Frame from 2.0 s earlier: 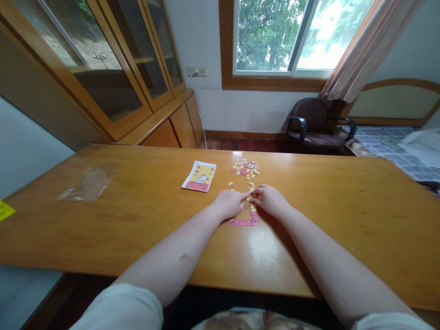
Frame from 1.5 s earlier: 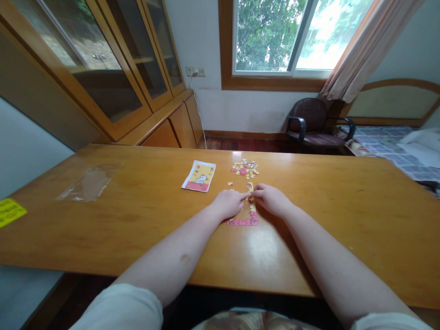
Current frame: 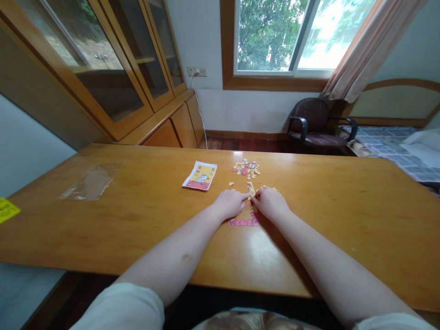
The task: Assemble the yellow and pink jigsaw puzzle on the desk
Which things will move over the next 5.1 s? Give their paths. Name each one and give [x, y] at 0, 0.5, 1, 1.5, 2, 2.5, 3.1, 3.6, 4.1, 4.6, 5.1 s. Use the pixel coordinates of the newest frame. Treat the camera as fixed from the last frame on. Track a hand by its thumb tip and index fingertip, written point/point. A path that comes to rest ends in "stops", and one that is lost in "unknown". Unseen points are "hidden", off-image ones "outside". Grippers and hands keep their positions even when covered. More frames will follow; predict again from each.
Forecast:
yellow puzzle piece: hidden hidden hidden [256, 191] [255, 191] [257, 189] [256, 188] [242, 184] [234, 183] stops
left hand: [245, 201]/[250, 196] [245, 201]/[251, 196] [247, 202]/[250, 197] [248, 200]/[251, 196] [247, 199]/[251, 196] [232, 185]/[234, 183] stops
right hand: [253, 198]/[256, 201] [254, 197]/[256, 201] [254, 197]/[256, 202] [259, 192]/[258, 192] [256, 192]/[257, 195] [257, 190]/[258, 192] [257, 190]/[255, 187] [245, 184]/[243, 185] [237, 182]/[235, 182] stops

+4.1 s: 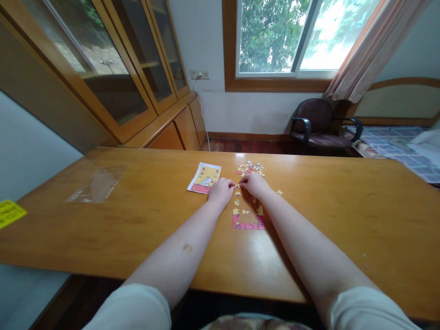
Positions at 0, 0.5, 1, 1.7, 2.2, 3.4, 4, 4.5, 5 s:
left hand: [234, 186]/[235, 186] [234, 186]/[234, 186] [234, 186]/[235, 186] [236, 186]/[235, 186] [235, 186]/[234, 184] [250, 198]/[253, 196] [245, 198]/[248, 201] [253, 207]/[258, 198] [252, 206]/[258, 197]
right hand: [241, 185]/[239, 185] [242, 185]/[239, 185] [242, 185]/[239, 186] [283, 187]/[281, 187] [279, 193]/[280, 193] [265, 194]/[264, 195] [265, 195]/[263, 196] stops

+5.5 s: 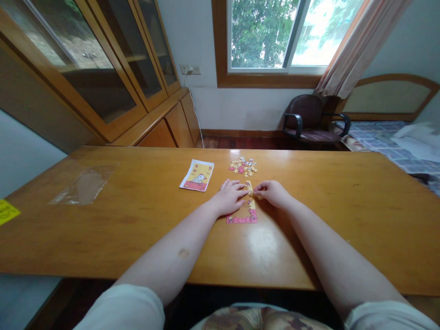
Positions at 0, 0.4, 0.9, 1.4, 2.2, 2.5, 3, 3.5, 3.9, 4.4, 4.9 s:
left hand: [245, 201]/[250, 193] [245, 201]/[250, 193] [245, 201]/[250, 192] [246, 206]/[251, 208] [246, 206]/[251, 207] [247, 207]/[251, 208] [245, 199]/[249, 196] [246, 201]/[249, 193] [247, 202]/[251, 195] [247, 201]/[251, 195] [247, 201]/[252, 199]

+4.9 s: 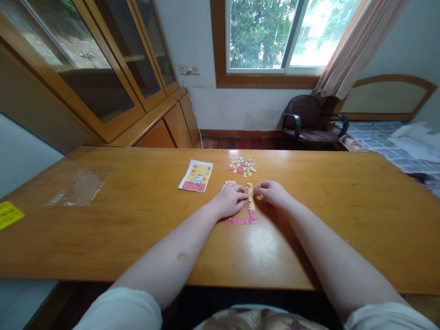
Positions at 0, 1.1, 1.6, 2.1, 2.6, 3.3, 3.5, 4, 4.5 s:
left hand: [246, 201]/[251, 199] [248, 204]/[253, 203] [247, 204]/[252, 203] [229, 189]/[233, 184] [228, 187]/[232, 185] [234, 209]/[237, 185] [233, 199]/[235, 184] [229, 191]/[229, 191] [226, 190]/[228, 189]
right hand: [257, 192]/[254, 193] [253, 200]/[251, 196] [252, 199]/[252, 200] [248, 203]/[246, 189] [248, 202]/[245, 190] [250, 208]/[246, 195] [250, 204]/[248, 195] [253, 194]/[251, 193] [256, 186]/[254, 188]

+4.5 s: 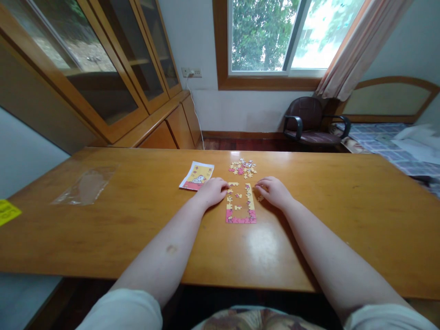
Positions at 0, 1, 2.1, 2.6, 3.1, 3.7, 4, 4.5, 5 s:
yellow puzzle piece: [238, 208] [238, 208] [238, 208] [239, 207] [238, 197] [226, 187] [228, 187] stops
left hand: [226, 191]/[229, 190] [227, 189]/[230, 189] [239, 207]/[238, 206] [237, 207]/[239, 207] [237, 199]/[240, 201] [223, 184]/[225, 182] [227, 185]/[228, 185] stops
right hand: [257, 187]/[255, 188] [257, 186]/[255, 188] [255, 187]/[254, 189] [255, 187]/[254, 190] [255, 187]/[254, 190] [255, 187]/[254, 190] [255, 187]/[254, 190] [235, 206]/[233, 190] [233, 204]/[232, 185]

